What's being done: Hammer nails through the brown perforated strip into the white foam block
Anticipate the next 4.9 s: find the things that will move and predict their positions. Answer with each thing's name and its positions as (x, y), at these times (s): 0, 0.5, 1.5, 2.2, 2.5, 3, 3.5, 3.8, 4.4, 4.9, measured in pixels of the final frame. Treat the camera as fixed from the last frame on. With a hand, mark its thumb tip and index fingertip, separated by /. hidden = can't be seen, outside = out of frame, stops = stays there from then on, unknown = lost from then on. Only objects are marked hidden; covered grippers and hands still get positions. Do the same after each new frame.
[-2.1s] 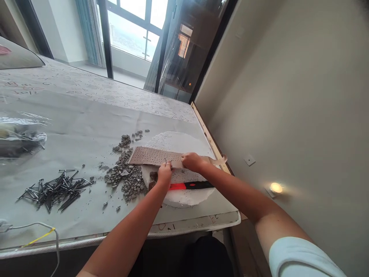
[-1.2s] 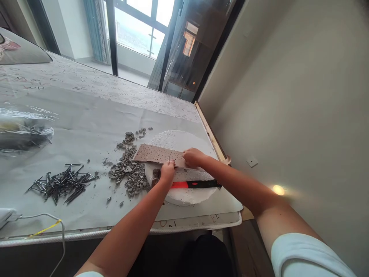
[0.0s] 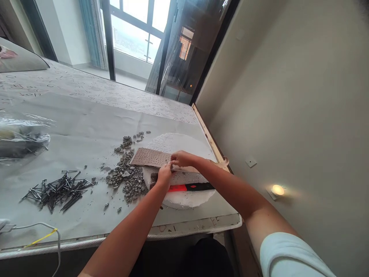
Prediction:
metal nail: hidden hidden (187, 164) (172, 164) (172, 162) hidden hidden hidden hidden hidden
metal nail: hidden hidden hidden hidden hidden hidden hidden hidden (186, 160) (172, 163)
right hand: (173, 162)/(173, 163) (188, 166)/(188, 167) (187, 163)/(187, 162) (174, 167)/(173, 168) (175, 162)/(174, 163) (191, 166)/(192, 167) (191, 167)/(190, 168) (192, 167)/(190, 168) (188, 156)/(188, 158) (173, 163)/(172, 165)

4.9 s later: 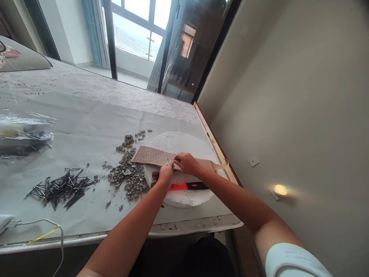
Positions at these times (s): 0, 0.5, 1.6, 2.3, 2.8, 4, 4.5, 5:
right hand: (174, 162)/(173, 163) (190, 158)/(188, 158) (193, 166)/(194, 166) (192, 167)/(193, 169) (191, 168)/(190, 168) (190, 170)/(188, 169) (190, 164)/(191, 166) (194, 157)/(189, 158)

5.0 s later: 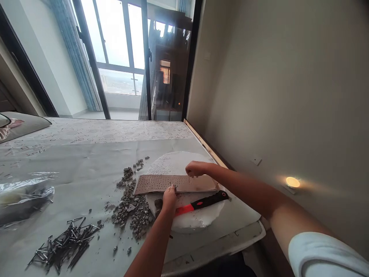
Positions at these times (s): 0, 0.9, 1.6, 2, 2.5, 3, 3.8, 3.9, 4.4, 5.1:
claw hammer with red and black handle: (189, 208) (189, 208) (189, 208) (189, 208) (189, 208) (189, 208) (190, 207) (191, 206) (191, 221) (198, 201)
small bunch of nails: (174, 187) (175, 191) (124, 239) (125, 239) (127, 243) (128, 243) (125, 247) stops
metal nail: hidden (187, 202) (186, 243) (186, 242) (189, 238) (191, 235) (184, 232) (182, 228) (123, 209) (175, 185)
left hand: (175, 184)/(177, 188) (175, 187)/(177, 192) (125, 245)/(126, 249) (128, 240)/(130, 237) (130, 245)/(128, 244) (131, 242)/(132, 242) (188, 231)/(186, 233) (185, 229)/(184, 230) (117, 207)/(118, 206) (177, 184)/(177, 186)
right hand: (193, 175)/(189, 177) (188, 195)/(189, 200) (184, 242)/(186, 251) (188, 236)/(189, 245) (190, 235)/(190, 241) (192, 234)/(191, 241) (199, 217)/(193, 211) (202, 211)/(197, 207) (208, 237)/(207, 231) (206, 224)/(205, 222)

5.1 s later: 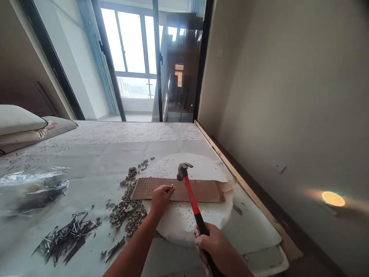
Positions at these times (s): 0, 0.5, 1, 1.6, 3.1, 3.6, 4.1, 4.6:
claw hammer with red and black handle: (195, 208) (196, 206) (201, 208) (198, 207) (191, 209) (193, 210) (189, 216) (190, 216)
left hand: (174, 187)/(175, 188) (175, 186)/(177, 187) (177, 186)/(178, 188) (177, 188)/(178, 192) (176, 190)/(178, 193) (176, 191)/(178, 194) (174, 194)/(176, 194) (165, 190)/(166, 190)
right hand: (195, 239)/(196, 236) (198, 238)/(199, 234) (203, 237)/(204, 233) (201, 236)/(202, 234) (188, 237)/(193, 238) (188, 239)/(191, 238) stops

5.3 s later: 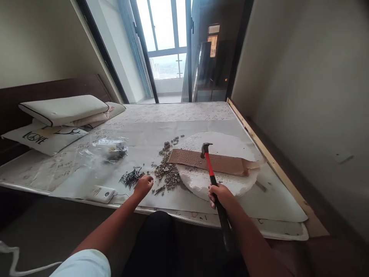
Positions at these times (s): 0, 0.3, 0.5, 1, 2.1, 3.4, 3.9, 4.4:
claw hammer with red and black handle: (212, 176) (214, 178) (215, 177) (222, 174) (227, 170) (214, 169) (212, 171) (211, 171)
metal nail: hidden hidden hidden (169, 166) (203, 156) stops
left hand: (153, 180)/(154, 181) (161, 189)/(161, 190) (162, 188)/(162, 189) (173, 166)/(172, 169) (203, 154)/(201, 159) (202, 157)/(202, 163) stops
right hand: (208, 190)/(211, 189) (209, 190)/(212, 190) (211, 191)/(215, 190) (216, 187)/(219, 187) (221, 184)/(224, 185) (212, 185)/(213, 183) (210, 187)/(211, 186) (209, 188)/(211, 187)

